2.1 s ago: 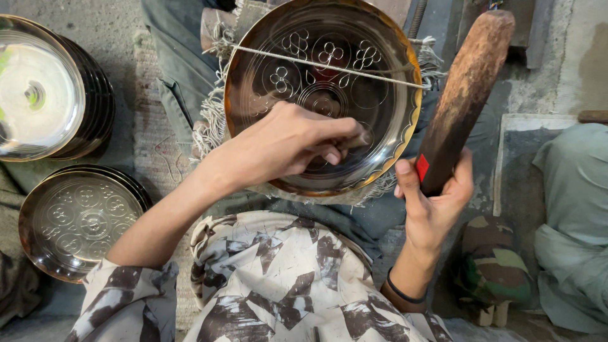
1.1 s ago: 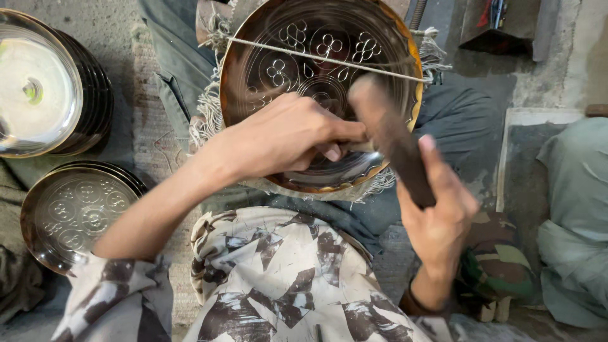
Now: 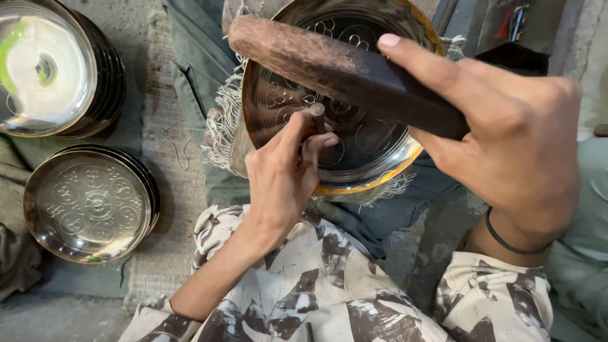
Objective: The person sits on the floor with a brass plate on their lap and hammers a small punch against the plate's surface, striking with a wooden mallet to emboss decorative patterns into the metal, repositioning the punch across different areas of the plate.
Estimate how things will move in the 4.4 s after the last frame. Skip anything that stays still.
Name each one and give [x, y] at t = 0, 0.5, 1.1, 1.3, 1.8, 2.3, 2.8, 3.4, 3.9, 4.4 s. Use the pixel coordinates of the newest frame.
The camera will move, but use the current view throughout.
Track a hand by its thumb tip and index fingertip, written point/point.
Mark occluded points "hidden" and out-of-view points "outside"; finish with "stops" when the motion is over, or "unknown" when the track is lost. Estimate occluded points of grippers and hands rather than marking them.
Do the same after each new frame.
wooden mallet stick: [347, 76] [339, 85] [425, 147] [452, 171] [457, 182] [427, 169] [463, 161] [387, 92] [321, 92] [268, 64]
small metal punch: [316, 118] [320, 119] [373, 145] [372, 160] [370, 171] [371, 164] [367, 152] [343, 122] [302, 125] [291, 127]
left hand: [314, 136]/[316, 112] [319, 135]/[322, 118] [335, 152]/[373, 138] [344, 159]/[378, 151] [346, 165]/[374, 162] [344, 161]/[386, 157] [335, 151]/[366, 142] [318, 143]/[336, 123] [310, 136]/[307, 121] [307, 140]/[298, 129]
right hand: [403, 111]/[392, 46] [417, 129]/[383, 67] [422, 176]/[460, 145] [403, 194]/[443, 170] [388, 203]/[459, 196] [393, 200]/[452, 177] [407, 193]/[470, 163] [421, 131]/[448, 86] [385, 109]/[343, 44] [385, 99]/[309, 58]

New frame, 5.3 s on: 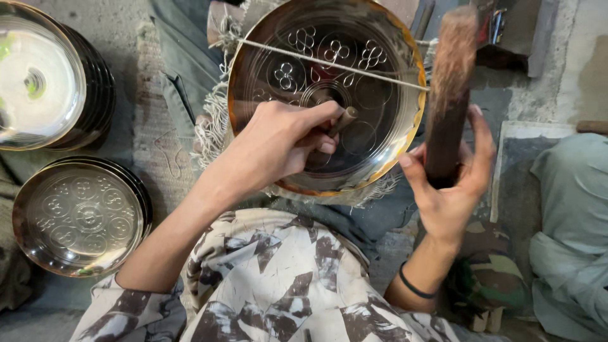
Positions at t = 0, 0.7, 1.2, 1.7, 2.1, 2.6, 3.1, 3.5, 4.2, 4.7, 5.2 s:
wooden mallet stick: [450, 97] [488, 91] [457, 162] [404, 189] [465, 155] [455, 75] [282, 60] [360, 62] [501, 112] [412, 166] [379, 172]
small metal punch: [342, 121] [354, 135] [361, 157] [359, 173] [343, 123] [304, 118] [304, 122] [322, 118] [359, 137] [363, 166] [351, 172]
left hand: [324, 144]/[333, 122] [322, 155]/[350, 129] [314, 160]/[366, 152] [335, 174]/[369, 164] [329, 140]/[354, 107] [313, 136]/[303, 109] [312, 135]/[305, 114] [314, 138]/[321, 121] [320, 151]/[354, 132] [335, 163]/[364, 154] [329, 170]/[367, 166]
right hand: [406, 153]/[467, 117] [420, 155]/[460, 119] [411, 195]/[467, 178] [397, 200]/[434, 181] [411, 185]/[454, 172] [426, 119]/[475, 78] [376, 109]/[331, 46] [407, 122]/[364, 65] [402, 166]/[472, 121] [392, 193]/[442, 171] [382, 200]/[426, 184]

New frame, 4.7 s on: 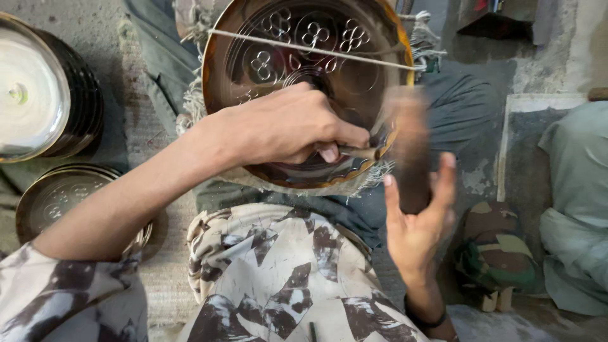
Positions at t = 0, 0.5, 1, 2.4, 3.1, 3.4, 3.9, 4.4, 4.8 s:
wooden mallet stick: [410, 150] [377, 158] [423, 147] [494, 40] [369, 54] [363, 48] [327, 35] [294, 52] [375, 58]
small metal punch: [359, 153] [347, 161] [358, 149] [335, 105] [301, 105] [289, 114] [289, 115] [301, 114] [328, 113]
left hand: [330, 152]/[359, 141] [325, 160]/[363, 153] [329, 150]/[370, 140] [295, 140]/[326, 106] [304, 128]/[304, 99] [294, 130]/[288, 105] [298, 130]/[288, 110] [298, 135]/[300, 117] [305, 140]/[323, 116]
right hand: [392, 178]/[441, 153] [382, 186]/[426, 167] [384, 182]/[441, 156] [417, 100]/[521, 27] [375, 104]/[399, 41] [363, 99]/[399, 45] [373, 74]/[360, 12] [381, 102]/[338, 44] [400, 122]/[388, 67]

